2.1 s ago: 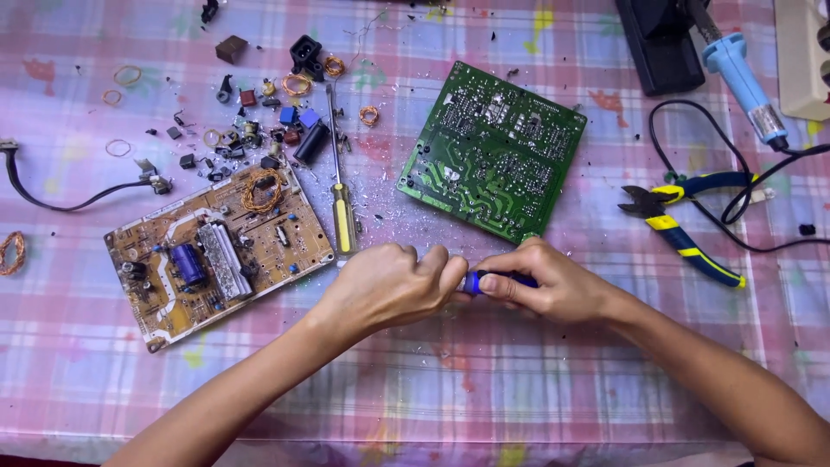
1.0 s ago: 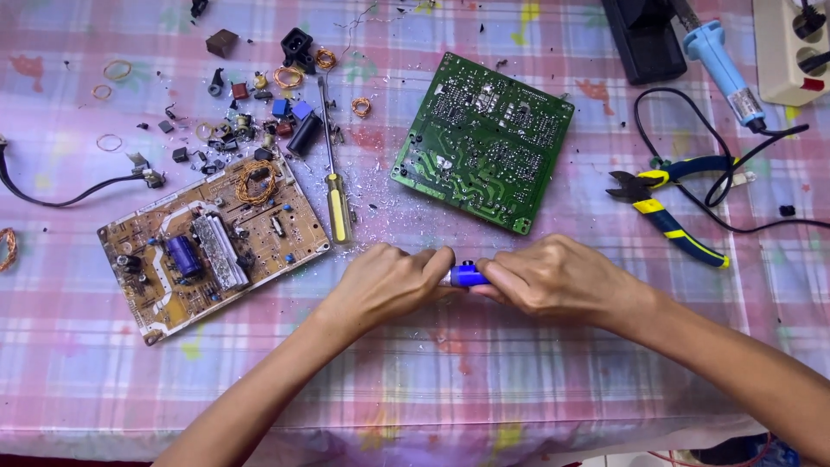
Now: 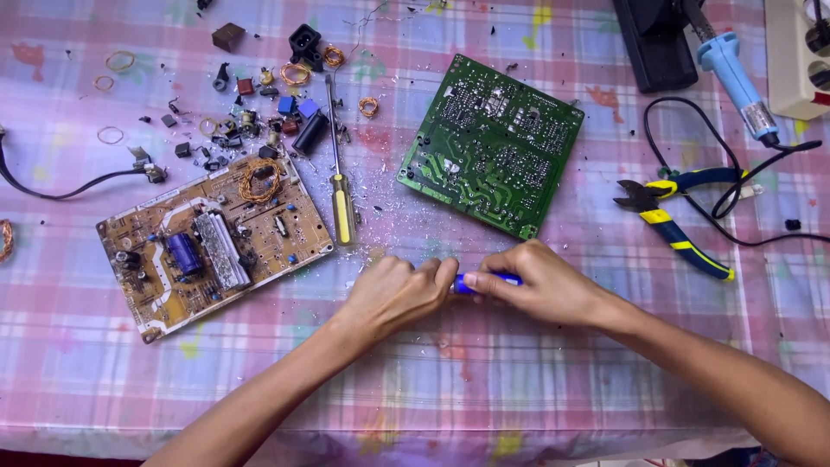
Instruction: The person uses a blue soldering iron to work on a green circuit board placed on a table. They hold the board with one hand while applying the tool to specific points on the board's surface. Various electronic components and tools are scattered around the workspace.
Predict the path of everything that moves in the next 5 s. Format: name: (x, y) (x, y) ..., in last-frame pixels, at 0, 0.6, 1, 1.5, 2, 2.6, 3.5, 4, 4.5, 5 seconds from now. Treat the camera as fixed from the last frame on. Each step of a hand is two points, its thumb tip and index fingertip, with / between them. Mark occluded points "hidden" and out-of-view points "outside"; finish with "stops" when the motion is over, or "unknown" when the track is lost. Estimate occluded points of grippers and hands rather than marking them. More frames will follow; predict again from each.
blue and silver desoldering pump: (460, 283) (452, 279) (454, 287) (456, 285) (449, 234) (457, 285) (463, 295) (456, 277) (457, 292) (461, 294)
left hand: (443, 275)/(439, 275) (465, 293)/(446, 277) (450, 304)/(451, 278) (425, 283)/(436, 273) (424, 248)/(417, 233) (454, 302)/(430, 283) (431, 289)/(438, 284) (461, 292)/(461, 284) (465, 314)/(452, 306) (444, 311)/(444, 278)
right hand: (470, 280)/(486, 298) (475, 284)/(484, 265) (486, 276)/(501, 278) (467, 279)/(483, 290) (462, 244)/(467, 244) (477, 284)/(478, 260) (478, 299)/(497, 310) (466, 291)/(474, 257) (469, 299)/(499, 283) (471, 303)/(499, 299)

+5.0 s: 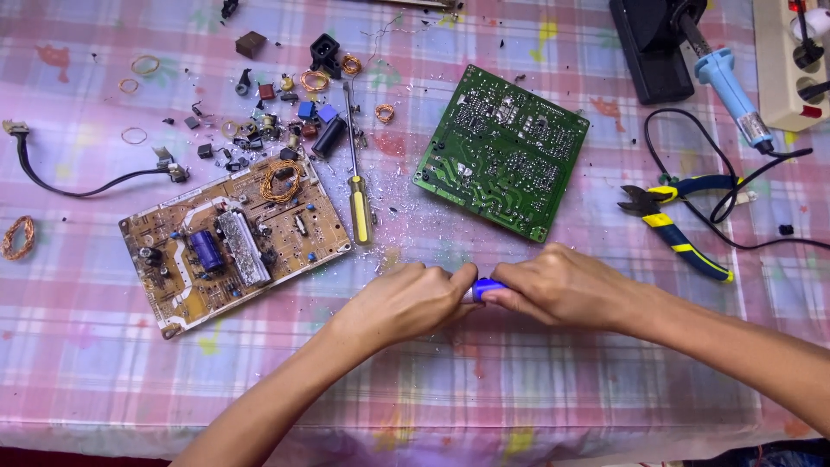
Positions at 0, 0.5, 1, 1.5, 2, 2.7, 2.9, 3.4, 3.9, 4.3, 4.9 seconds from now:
blue and silver desoldering pump: (477, 291) (473, 269) (471, 277) (468, 284) (466, 278) (467, 285) (467, 277) (471, 239) (468, 214) (474, 216) (460, 222)
left hand: (461, 307)/(460, 276) (477, 289)/(469, 268) (472, 301)/(458, 271) (450, 292)/(456, 266) (460, 298)/(456, 265) (440, 279)/(446, 272) (441, 273)/(447, 265) (473, 267)/(459, 246) (463, 233)/(474, 237) (467, 233)/(482, 228) (452, 236)/(464, 247)
right hand: (488, 297)/(515, 295) (484, 242)/(492, 243) (495, 273)/(511, 265) (477, 273)/(501, 293) (492, 286)/(498, 273) (481, 276)/(490, 297) (481, 266)/(487, 288) (523, 212)/(510, 156) (468, 215)/(458, 164) (558, 153)/(459, 162) (513, 142)/(485, 115)

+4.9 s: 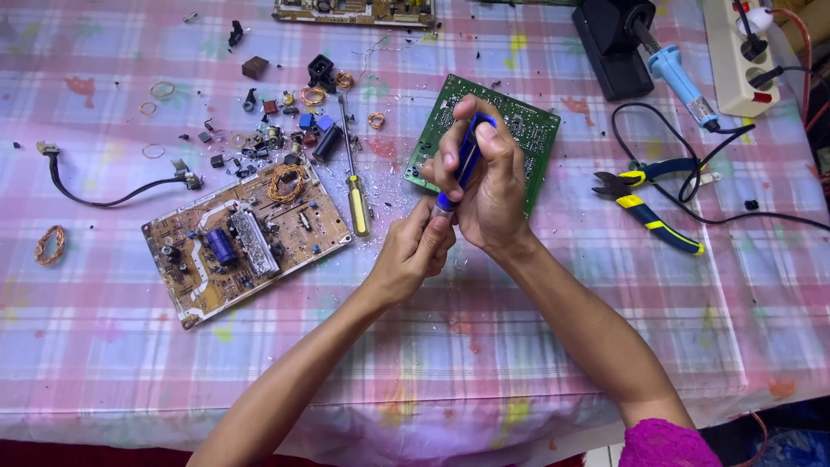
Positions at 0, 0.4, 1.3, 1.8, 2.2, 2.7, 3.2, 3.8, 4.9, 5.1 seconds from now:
blue and silver desoldering pump: (445, 201) (446, 201) (454, 180) (447, 194) (435, 185) (445, 197) (421, 163) (469, 184) (472, 95) (463, 131)
left hand: (440, 217)/(452, 228) (441, 215)/(451, 228) (440, 201)/(453, 217) (442, 214)/(453, 233) (430, 195)/(441, 228) (434, 215)/(436, 238) (429, 194)/(432, 203) (446, 205)/(464, 232) (468, 111)/(474, 130) (444, 136)/(469, 156)
right hand: (481, 125)/(458, 106) (483, 121)/(444, 120) (482, 107)/(459, 127) (474, 127)/(458, 157) (458, 110)/(418, 139) (478, 141)/(460, 131) (412, 170)/(408, 136) (478, 164)/(462, 162) (481, 74)/(459, 66) (484, 109)/(449, 99)

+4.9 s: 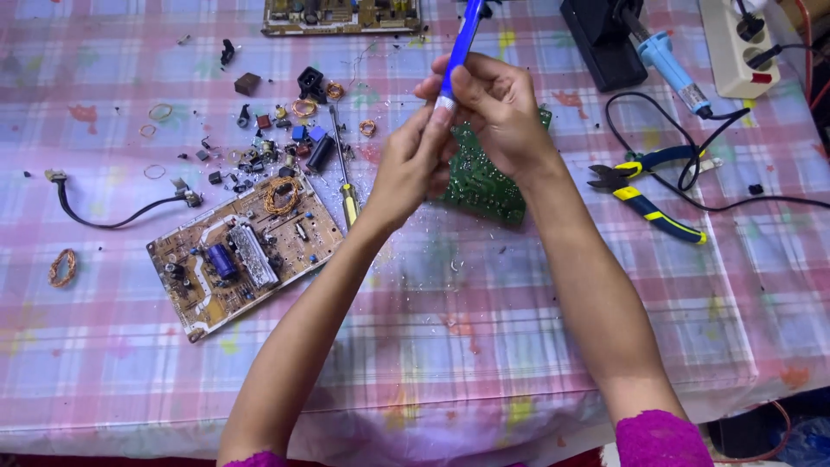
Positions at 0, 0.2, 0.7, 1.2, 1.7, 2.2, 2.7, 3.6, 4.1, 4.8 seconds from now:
blue and silver desoldering pump: (447, 96) (442, 132) (439, 141) (457, 153) (421, 135) (438, 142) (436, 132) (437, 139) (429, 145) (430, 138)
left hand: (445, 112)/(454, 131) (425, 138)/(451, 156) (432, 155)/(444, 194) (448, 178)/(442, 194) (440, 165)/(412, 149) (417, 156)/(451, 177) (437, 167)/(423, 143) (452, 179)/(434, 173) (440, 175)/(435, 180) (437, 173)/(434, 177)
right hand: (453, 75)/(433, 68) (459, 109)/(426, 102) (455, 73)/(424, 48) (521, 69)/(496, 46) (403, 128)/(416, 115) (434, 117)/(426, 109) (428, 105)/(437, 88) (431, 93)/(456, 20) (414, 107)/(427, 38) (408, 131)/(457, 33)

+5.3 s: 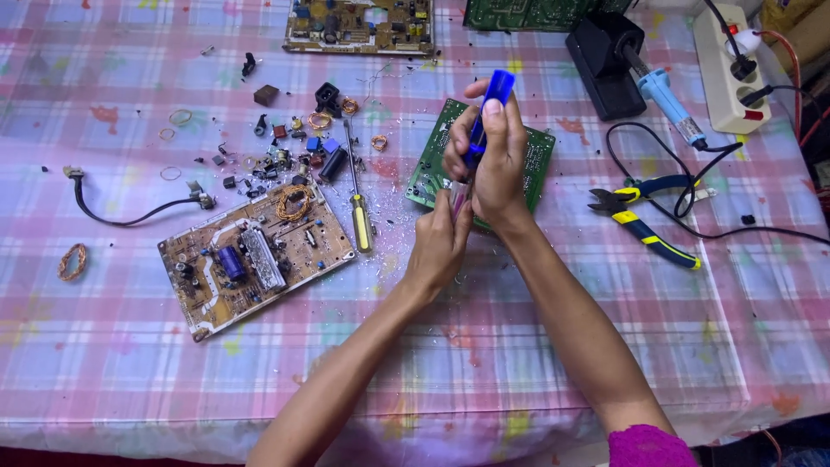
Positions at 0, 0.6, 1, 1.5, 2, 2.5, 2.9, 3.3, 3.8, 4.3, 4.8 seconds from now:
blue and silver desoldering pump: (472, 162) (462, 170) (453, 167) (461, 173) (462, 172) (462, 178) (457, 159) (488, 195) (511, 180) (510, 203) (461, 167)
left hand: (468, 208)/(463, 207) (463, 203)/(453, 207) (455, 202)/(444, 203) (464, 207)/(456, 210) (464, 204)/(457, 208) (462, 204)/(455, 200) (459, 197)/(443, 199) (471, 208)/(472, 242) (486, 225)/(468, 228) (499, 236)/(481, 219) (452, 194)/(467, 210)
right hand: (491, 103)/(467, 100) (499, 93)/(477, 96) (458, 141)/(462, 61) (457, 183)/(459, 82) (503, 99)/(502, 38) (490, 108)/(479, 74) (449, 169)/(460, 121) (488, 189)/(494, 152) (531, 152)/(538, 132) (563, 126)/(536, 145) (489, 71)/(469, 103)

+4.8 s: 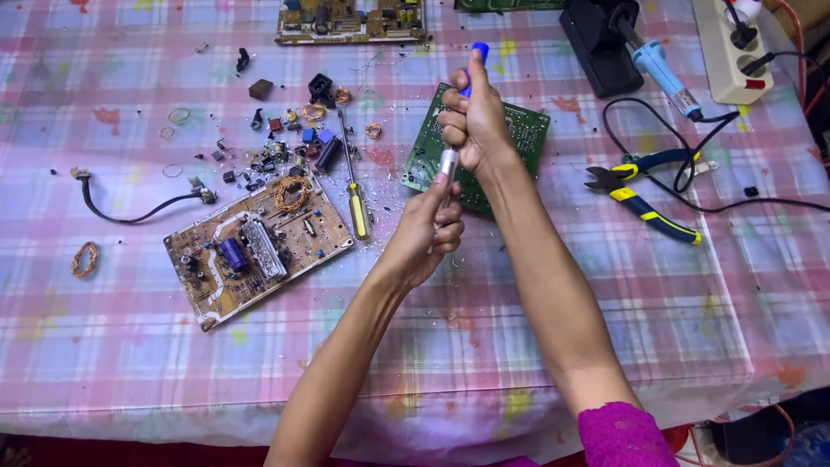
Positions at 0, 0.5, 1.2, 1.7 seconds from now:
blue and silver desoldering pump: (451, 149) (443, 155) (434, 163) (288, 106)
left hand: (443, 176)/(459, 192) (432, 183)/(446, 197) (421, 169)/(441, 188) (295, 145)/(279, 137)
right hand: (476, 52)/(458, 85) (462, 56)/(447, 88) (452, 52)/(443, 95) (561, 118)/(555, 106)

